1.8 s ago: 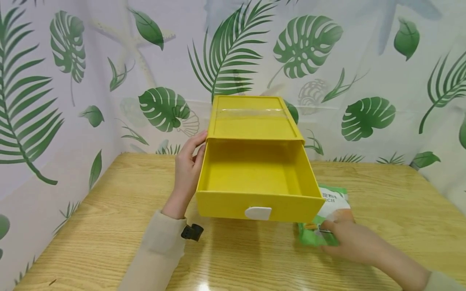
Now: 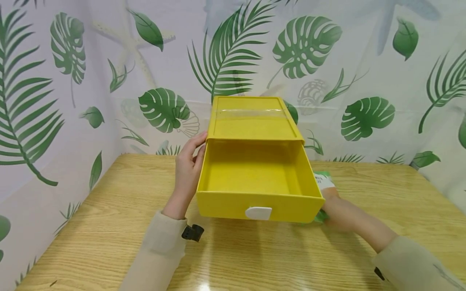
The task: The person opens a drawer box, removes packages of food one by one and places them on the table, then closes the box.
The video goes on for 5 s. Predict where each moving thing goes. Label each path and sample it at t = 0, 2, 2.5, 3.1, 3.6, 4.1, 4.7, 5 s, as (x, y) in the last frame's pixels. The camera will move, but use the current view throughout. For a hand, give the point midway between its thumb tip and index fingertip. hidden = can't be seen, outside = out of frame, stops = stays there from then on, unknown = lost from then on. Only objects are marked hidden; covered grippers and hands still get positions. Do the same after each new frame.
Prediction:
green and white starch packet: (323, 191) hidden hidden (316, 174) (324, 182) stops

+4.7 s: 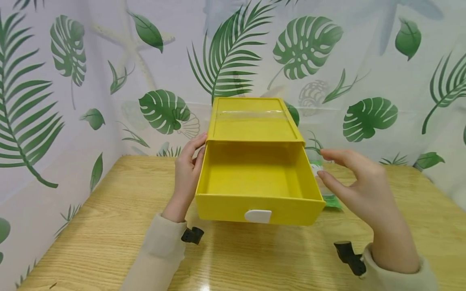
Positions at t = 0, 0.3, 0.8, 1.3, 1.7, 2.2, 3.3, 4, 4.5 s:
yellow drawer with white tab: (258, 186) (258, 186) (258, 186) (258, 186) (258, 186) (258, 187) (258, 182) (258, 174) (257, 168)
right hand: (318, 164) (320, 167) (317, 182) (291, 210) (273, 217) (264, 218) (262, 208) (260, 190) (260, 177)

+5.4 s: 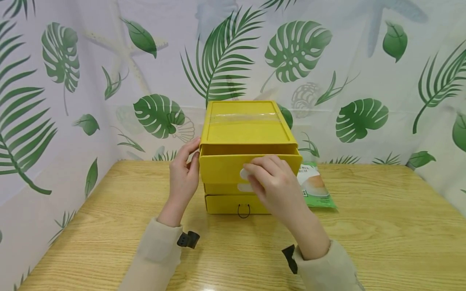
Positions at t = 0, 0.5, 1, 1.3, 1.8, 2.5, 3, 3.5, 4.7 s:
right hand: (252, 170) (255, 165) (255, 165) (255, 164) (255, 164) (255, 164) (255, 167) (250, 175) (249, 185)

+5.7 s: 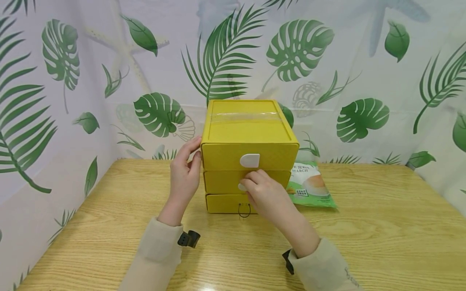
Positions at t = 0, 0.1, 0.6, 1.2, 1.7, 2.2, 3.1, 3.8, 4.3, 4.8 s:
yellow drawer with white tab: (247, 182) (247, 182) (247, 183) (247, 187) (248, 190) (248, 195) (250, 202) (251, 207) (251, 211) (252, 216)
right hand: (251, 184) (250, 184) (249, 186) (249, 189) (249, 194) (251, 202) (252, 211) (253, 217) (254, 223) (256, 230)

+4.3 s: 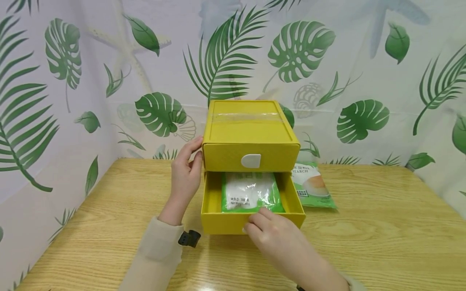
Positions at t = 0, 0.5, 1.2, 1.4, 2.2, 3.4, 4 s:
yellow drawer with white tab: (252, 211) (253, 216) (253, 218) (253, 219) (252, 222) stops
right hand: (255, 222) (257, 230) (256, 234) (256, 234) (253, 243) stops

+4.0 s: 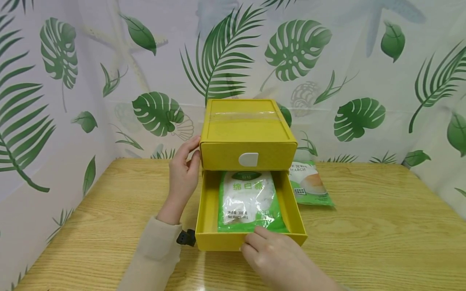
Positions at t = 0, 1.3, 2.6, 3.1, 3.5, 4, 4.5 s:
right hand: (252, 243) (252, 230) (268, 196) (269, 194) (272, 194) (277, 203) (274, 202)

